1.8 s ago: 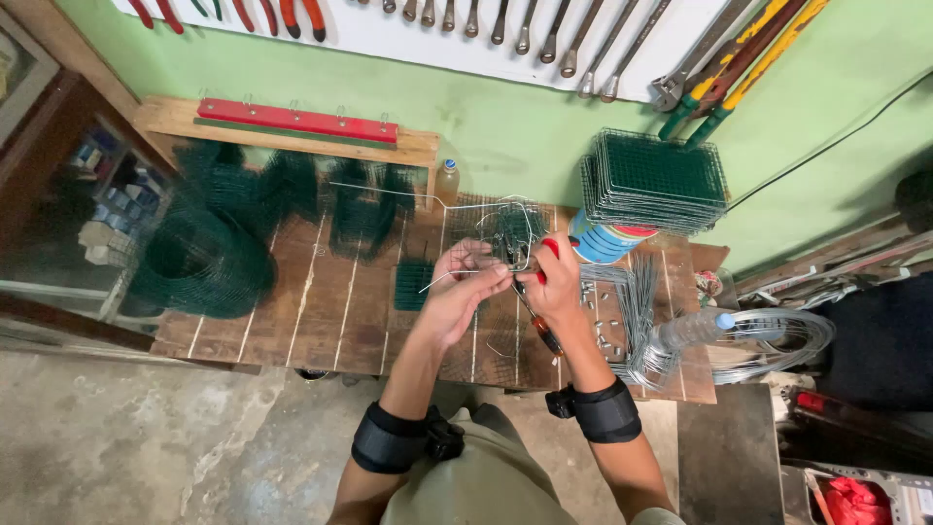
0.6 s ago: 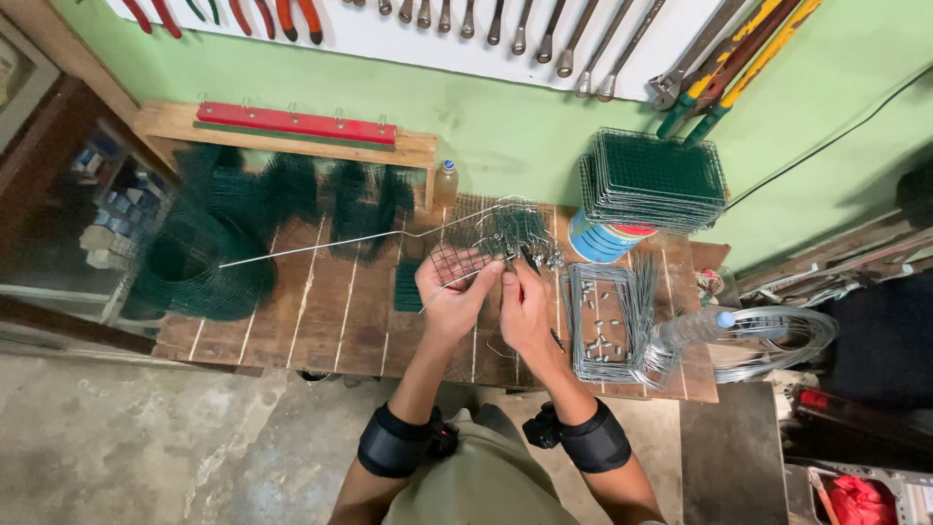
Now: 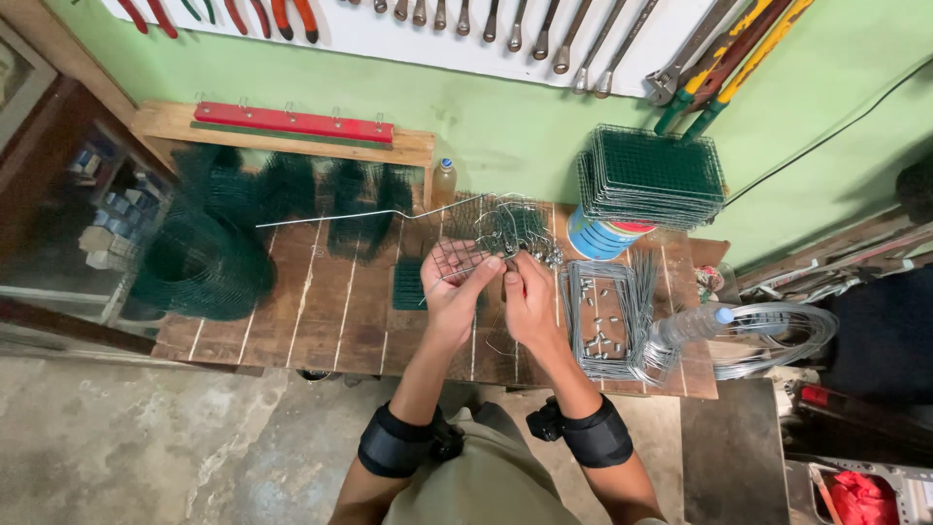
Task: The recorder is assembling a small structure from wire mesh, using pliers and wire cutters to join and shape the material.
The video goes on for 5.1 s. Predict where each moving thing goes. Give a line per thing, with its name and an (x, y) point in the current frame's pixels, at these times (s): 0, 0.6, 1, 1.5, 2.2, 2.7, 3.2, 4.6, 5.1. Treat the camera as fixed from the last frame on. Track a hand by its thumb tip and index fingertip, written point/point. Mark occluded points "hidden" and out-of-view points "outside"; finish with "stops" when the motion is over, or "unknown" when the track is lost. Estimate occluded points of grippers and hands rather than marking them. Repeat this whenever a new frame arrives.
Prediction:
red-handled pliers: (513, 267) (516, 266) (523, 269) (535, 272) (538, 269) (561, 262) (597, 269) (640, 242) (627, 242)
wire mesh piece with bent wire frame: (478, 241) (480, 240) (485, 241) (496, 243) (503, 245) (529, 236) (540, 225) (576, 182) (570, 183)
left hand: (491, 263)/(471, 244) (495, 268)/(475, 251) (499, 269)/(481, 251) (514, 274)/(495, 256) (525, 267)/(505, 262) (554, 252)/(540, 244) (559, 248)/(538, 224) (570, 210)/(526, 171) (587, 221)/(578, 203)
right hand: (508, 269)/(513, 276) (516, 277)/(509, 273) (518, 275)/(526, 271) (530, 275)/(527, 270) (539, 274)/(517, 279) (564, 266)/(551, 294) (583, 259)/(585, 269) (635, 220)/(616, 224) (616, 227)/(605, 230)

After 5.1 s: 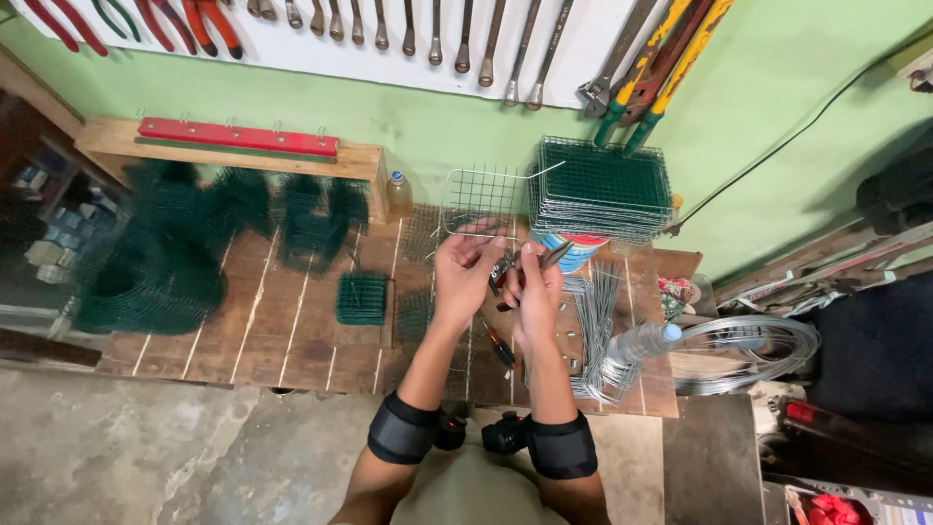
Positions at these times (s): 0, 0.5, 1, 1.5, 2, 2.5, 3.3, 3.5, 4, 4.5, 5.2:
red-handled pliers: (542, 262) (541, 263) (539, 264) (536, 263) (541, 274) (550, 280) (549, 281) (551, 281) (507, 263) stops
wire mesh piece with bent wire frame: (483, 203) (479, 207) (479, 209) (478, 209) (481, 216) (486, 222) (482, 232) (483, 242) (460, 227) (465, 230) (469, 245)
left hand: (499, 241)/(493, 223) (501, 242)/(501, 232) (501, 245)/(501, 235) (500, 243)/(498, 235) (506, 250)/(505, 243) (517, 256)/(513, 250) (513, 262)/(513, 247) (515, 267)/(519, 252) (492, 250)/(490, 233) (497, 251)/(495, 236) (498, 254)/(499, 245)
right hand: (530, 247)/(521, 250) (528, 247)/(518, 252) (526, 249)/(518, 252) (524, 249)/(513, 252) (519, 256)/(522, 252) (530, 256)/(531, 260) (526, 260)/(529, 264) (532, 260)/(535, 268) (512, 264)/(498, 279) (513, 260)/(503, 287) (521, 258)/(506, 289)

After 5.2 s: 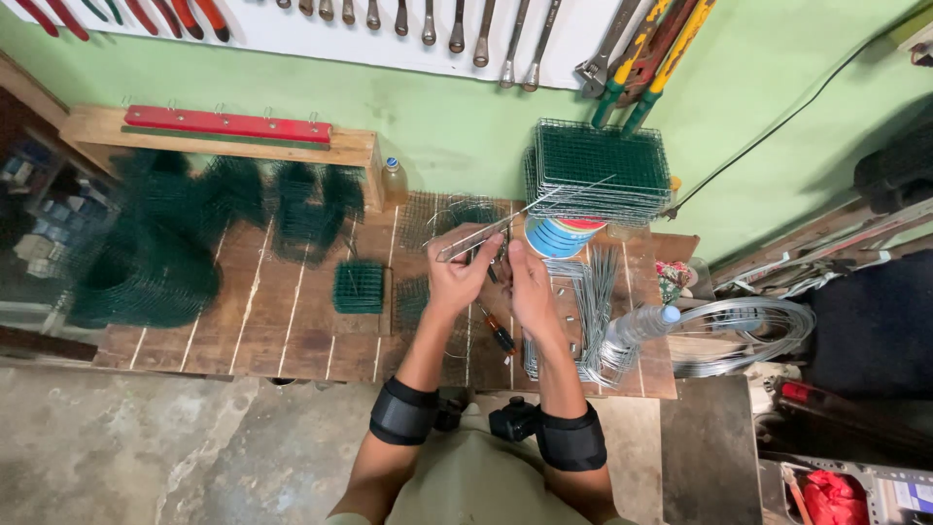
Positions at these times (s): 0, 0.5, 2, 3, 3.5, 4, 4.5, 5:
red-handled pliers: (509, 245) (530, 254) (527, 268) (557, 251) (559, 255) (558, 259) (566, 263) (585, 250)
wire mesh piece with bent wire frame: (466, 230) (466, 211) (470, 239) (482, 228) (486, 228) (485, 221) (488, 214) (504, 199)
left hand: (497, 238)/(497, 229) (498, 243)/(498, 225) (503, 262)/(506, 245) (507, 256)/(508, 239) (513, 262)/(514, 244) (517, 257)/(516, 238) (524, 250)/(520, 229) (481, 243)/(482, 210)
right hand: (519, 242)/(505, 274) (518, 249)/(519, 245) (519, 260)/(515, 271) (528, 265)/(549, 240) (530, 271)/(556, 254) (530, 260)/(556, 259) (548, 258)/(552, 240) (578, 226)/(573, 243)

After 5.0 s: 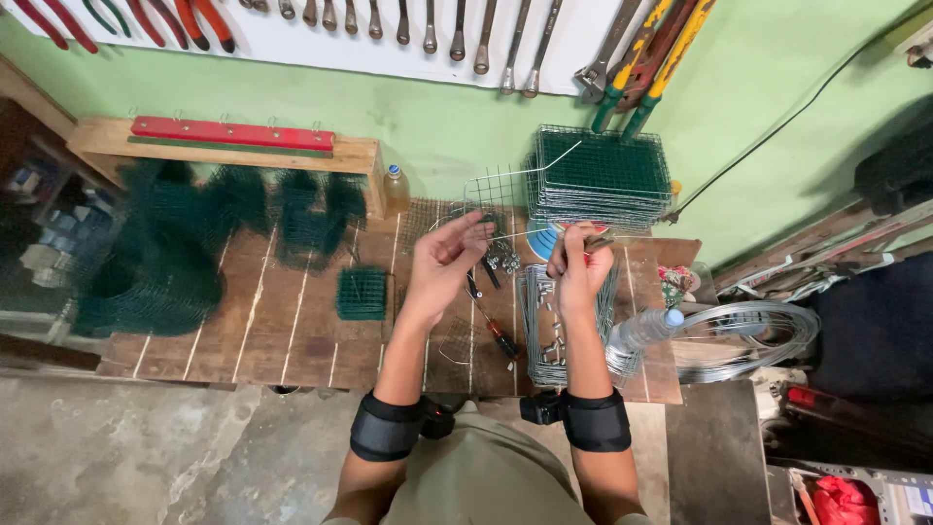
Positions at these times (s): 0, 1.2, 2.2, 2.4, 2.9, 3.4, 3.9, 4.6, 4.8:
red-handled pliers: (582, 251) (463, 272) (434, 260) (433, 261) (432, 259) (446, 258) (449, 261) (446, 276) (446, 275)
wire mesh piece with bent wire frame: (501, 201) (444, 212) (427, 204) (427, 208) (426, 218) (418, 219) (425, 227) (424, 221) (426, 219)
left hand: (479, 245)/(479, 212) (421, 242)/(402, 195) (404, 250)/(395, 221) (401, 249)/(395, 225) (403, 249)/(403, 237) (400, 266)/(402, 234) (405, 272)/(411, 236) (405, 263)/(400, 237) (407, 263)/(403, 235)
right hand: (575, 227)/(570, 244) (447, 273)/(459, 277) (429, 258)/(430, 278) (428, 259)/(433, 283) (425, 258)/(435, 271) (421, 274)/(438, 252) (422, 277)/(445, 257) (424, 272)/(444, 274) (424, 269)/(441, 268)

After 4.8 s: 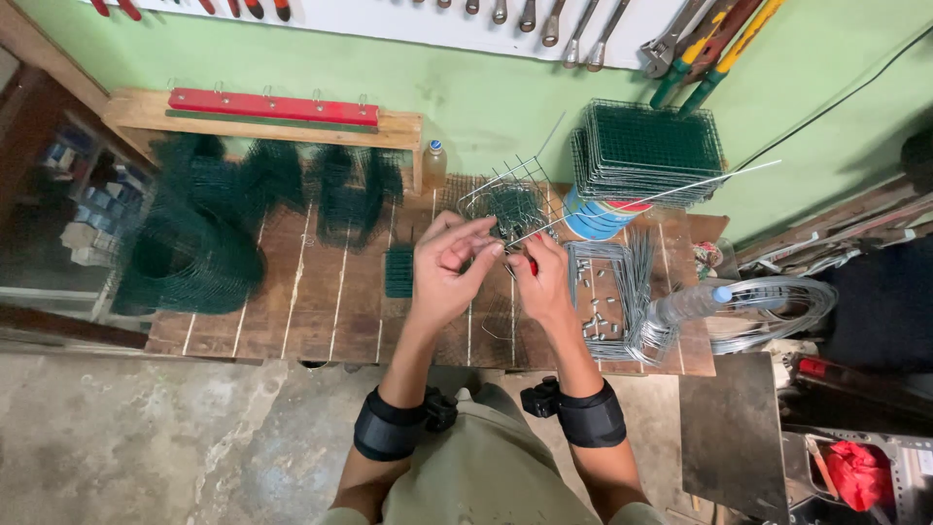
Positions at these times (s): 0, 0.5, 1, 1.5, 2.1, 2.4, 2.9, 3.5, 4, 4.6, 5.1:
red-handled pliers: (526, 260) (522, 261) (514, 260) (519, 265) (563, 255) (567, 269) (589, 271) (615, 270) (620, 252) (583, 245) (579, 247)
wire mesh piece with bent wire frame: (512, 203) (509, 203) (506, 208) (503, 199) (506, 209) (516, 213) (531, 216) (543, 217) (555, 211) (547, 207) (545, 215)
left hand: (495, 248)/(492, 220) (489, 246)/(485, 219) (489, 250)/(486, 225) (486, 249)/(478, 221) (479, 248)/(477, 210) (488, 244)/(487, 214) (545, 262)/(549, 220) (572, 255)/(571, 223) (573, 249)/(581, 217) (572, 237)/(569, 210) (571, 242)/(571, 222)
right hand: (507, 254)/(518, 252) (504, 253)/(512, 253) (504, 253)/(509, 261) (499, 257)/(510, 251) (544, 231)/(545, 237) (551, 244)/(548, 250) (575, 246)/(571, 251) (595, 250)/(597, 248) (598, 233)/(599, 244) (581, 239)/(575, 258) (578, 244)/(565, 268)

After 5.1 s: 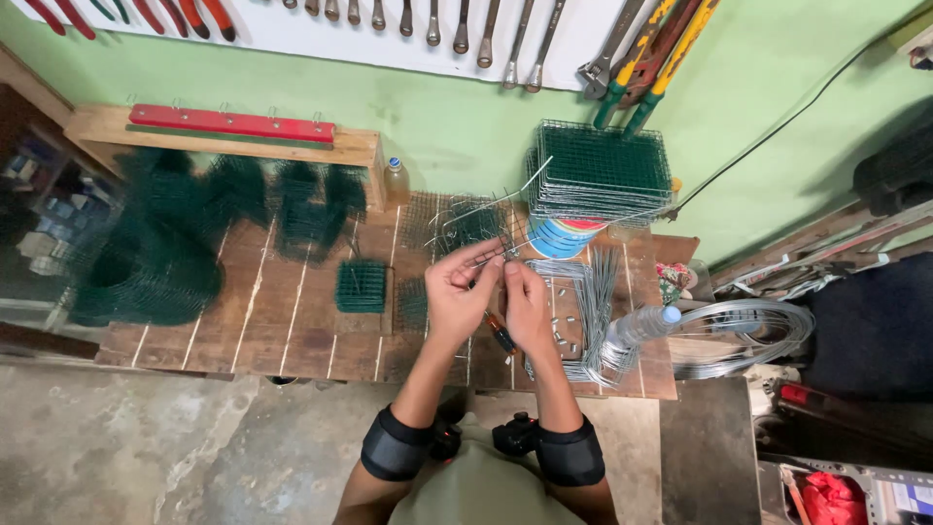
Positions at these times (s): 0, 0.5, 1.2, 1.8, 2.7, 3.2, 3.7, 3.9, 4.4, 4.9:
red-handled pliers: (513, 267) (515, 271) (535, 270) (519, 282) (531, 271) (537, 266) (536, 269) (530, 274) (545, 281) (572, 245)
wire mesh piece with bent wire frame: (475, 235) (478, 237) (489, 247) (473, 245) (489, 245) (502, 250) (499, 244) (485, 238) (477, 239) (493, 259)
left hand: (497, 261)/(497, 241) (496, 263)/(495, 244) (503, 283)/(503, 250) (493, 272)/(492, 249) (489, 275)/(494, 244) (495, 281)/(504, 254) (500, 277)/(509, 249) (495, 269)/(495, 240) (499, 271)/(489, 243) (499, 277)/(502, 255)
right hand: (511, 264)/(501, 288) (507, 267)/(505, 273) (508, 279)/(523, 262) (505, 273)/(514, 282) (509, 284)/(522, 263) (509, 293)/(530, 258) (509, 277)/(529, 263) (507, 274)/(526, 249) (525, 264)/(525, 260) (553, 233)/(544, 237)

